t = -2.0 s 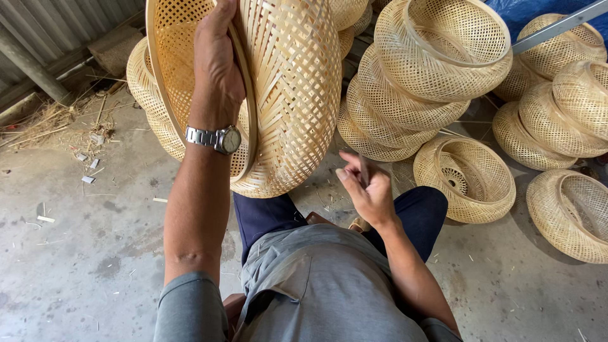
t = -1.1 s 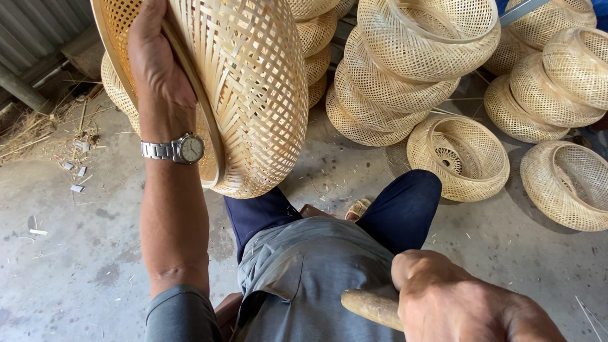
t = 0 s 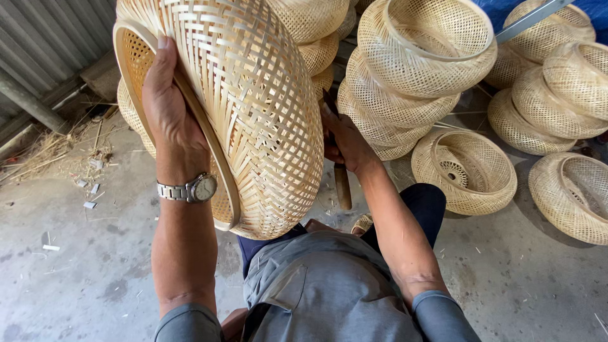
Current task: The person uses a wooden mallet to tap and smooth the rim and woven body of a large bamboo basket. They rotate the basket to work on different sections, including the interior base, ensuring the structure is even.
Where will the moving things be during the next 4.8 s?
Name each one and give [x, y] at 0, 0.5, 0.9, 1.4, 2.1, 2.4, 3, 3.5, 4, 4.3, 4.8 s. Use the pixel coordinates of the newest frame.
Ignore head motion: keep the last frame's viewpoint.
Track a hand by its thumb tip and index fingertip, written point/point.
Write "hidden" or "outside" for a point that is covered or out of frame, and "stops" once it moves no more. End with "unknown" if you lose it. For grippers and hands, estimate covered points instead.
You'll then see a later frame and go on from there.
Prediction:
wooden-handled knife: [339, 166] [329, 171] [325, 154] [332, 154] [333, 148] [330, 147] [331, 147] [333, 149] [334, 149] stops
left hand: [159, 41]/[183, 28] [161, 46]/[183, 35] [158, 49]/[180, 37] [156, 51]/[179, 39] [257, 125]/[267, 97] [258, 107]/[265, 82] [259, 107]/[268, 87] [256, 113]/[270, 98] [236, 115]/[243, 103] [209, 137]/[209, 131] [279, 130]/[276, 96]
right hand: [322, 110]/[326, 134] [307, 111]/[296, 123] [313, 98]/[308, 119] [320, 108]/[315, 114] [320, 112]/[309, 109] [316, 114]/[304, 110] [316, 115]/[305, 113] [319, 118]/[309, 117] [322, 117]/[311, 115] [324, 117]/[314, 117] [322, 123]/[312, 118]

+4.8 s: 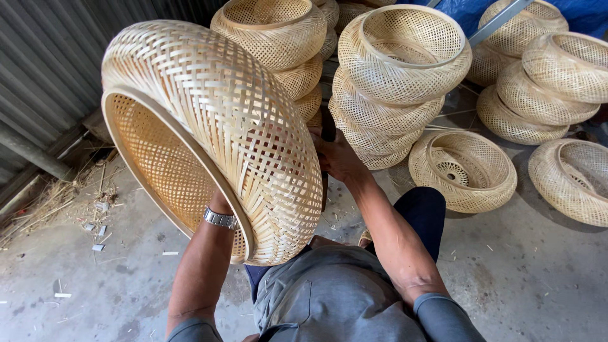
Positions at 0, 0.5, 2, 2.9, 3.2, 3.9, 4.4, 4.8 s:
left hand: [263, 149]/[258, 116] [271, 153]/[268, 121] [261, 189]/[263, 159] [267, 188]/[265, 163] [173, 172]/[170, 180] [245, 153]/[248, 131] [244, 143]/[252, 121] [240, 140]/[254, 118]
right hand: [307, 136]/[297, 132] [305, 136]/[295, 134] [307, 137]/[295, 135] [305, 134]/[300, 135] [309, 133]/[299, 130] [302, 142]/[291, 138] stops

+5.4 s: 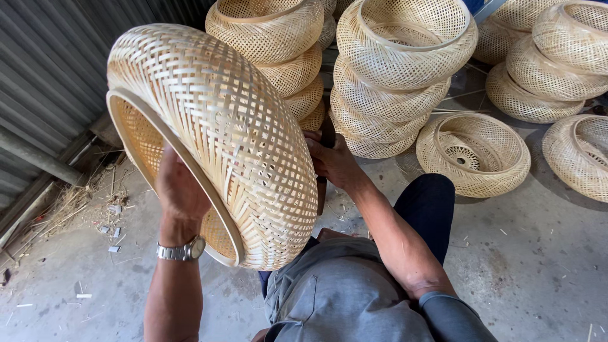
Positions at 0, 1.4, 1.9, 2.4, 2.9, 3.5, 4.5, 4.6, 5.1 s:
large woven bamboo basket: [217, 144] [223, 146] [226, 127] [229, 116] [230, 114] [229, 115] [218, 111] [216, 112] [220, 109]
wooden-handled knife: [324, 163] [325, 163] [333, 165] [356, 133] [352, 121] [363, 129] [347, 138] [348, 134] [341, 129]
left hand: [168, 144]/[210, 130] [186, 163]/[198, 141] [166, 126]/[167, 104] [161, 128]/[161, 107] [162, 128]/[163, 107] [163, 127]/[164, 106] [148, 115]/[151, 96] stops
right hand: [308, 143]/[301, 145] [309, 142]/[297, 136] [313, 133]/[299, 127] [307, 140]/[286, 95] [272, 165]/[226, 133] [272, 162]/[217, 160] [263, 174]/[213, 149] [261, 172]/[211, 149] [256, 157]/[206, 155]

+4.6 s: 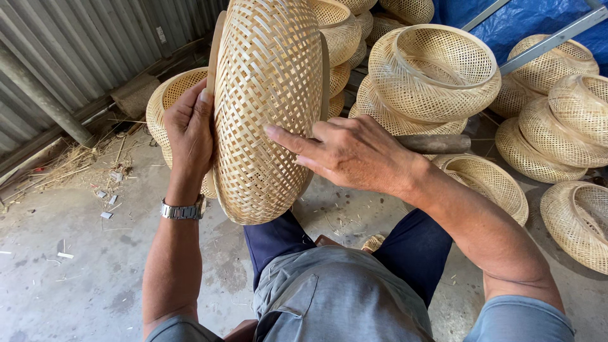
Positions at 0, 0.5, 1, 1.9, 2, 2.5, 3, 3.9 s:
large woven bamboo basket: [266, 105] [271, 103] [260, 100] [250, 100] [246, 100] [244, 103] [254, 105] [264, 113]
wooden-handled knife: [389, 143] [385, 138] [360, 201] [352, 173] [350, 160] [345, 151] [368, 179] [376, 102]
left hand: [208, 93]/[213, 78] [209, 91]/[216, 77] [199, 89]/[206, 74] [191, 104]/[196, 87] [191, 108]/[194, 91] [204, 125]/[207, 105] [195, 81]/[215, 80] [231, 98]/[215, 64]
right hand: [300, 164]/[268, 130] [300, 149]/[261, 135] [291, 214]/[258, 215] [317, 148]/[321, 131] [315, 135]/[321, 114] [312, 125]/[307, 81] [318, 157]/[326, 92] [298, 130]/[304, 108]

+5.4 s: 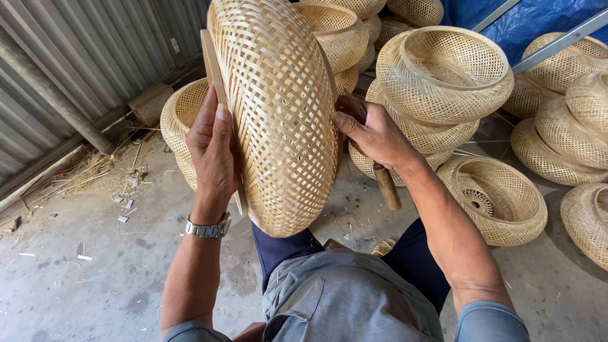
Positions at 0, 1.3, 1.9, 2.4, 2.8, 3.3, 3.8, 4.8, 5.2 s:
large woven bamboo basket: [274, 112] [265, 111] [262, 92] [247, 88] [229, 92] [215, 91] [213, 90] [211, 99] [234, 100]
wooden-handled knife: [376, 161] [371, 160] [361, 167] [357, 176] [368, 211] [362, 219] [363, 219] [383, 168] [368, 171]
left hand: [222, 111]/[216, 83] [171, 90]/[237, 88] [194, 48]/[218, 53] [210, 84]/[233, 82] [229, 102]/[235, 82] [238, 102]/[238, 80] [251, 105]/[238, 84] [291, 123]/[267, 104] [304, 133]/[299, 120]
right hand: [337, 118]/[327, 116] [352, 139]/[339, 118] [338, 146]/[331, 118] [331, 158]/[332, 116] [363, 165]/[351, 168] [357, 182]/[346, 180] [355, 186]/[348, 182] [362, 147]/[367, 125] [335, 157]/[353, 115]

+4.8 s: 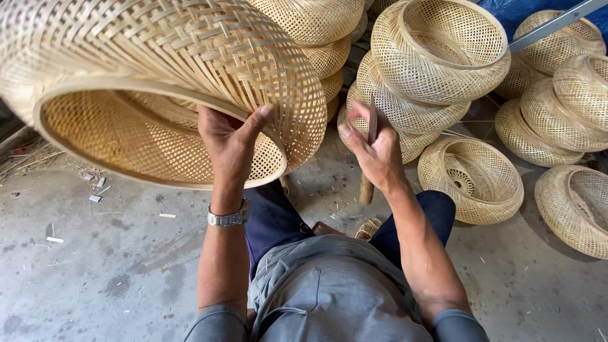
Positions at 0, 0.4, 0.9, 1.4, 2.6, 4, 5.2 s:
large woven bamboo basket: [166, 81] [196, 80] [195, 80] [189, 83] [191, 83] [200, 82] [204, 81]
wooden-handled knife: [370, 152] [354, 158] [360, 124] [324, 119] [317, 111] [319, 92] [335, 93]
left hand: [266, 107]/[236, 85] [282, 117]/[276, 103] [277, 114]/[276, 97] [276, 115]/[277, 102] [274, 120]/[270, 100] [267, 118]/[266, 100] [274, 119]/[262, 98]
right hand: [347, 130]/[352, 105] [317, 144]/[336, 93] [328, 131]/[336, 96] [292, 130]/[294, 101] [294, 128]/[285, 90] [294, 109]/[287, 76] [293, 136]/[322, 57]

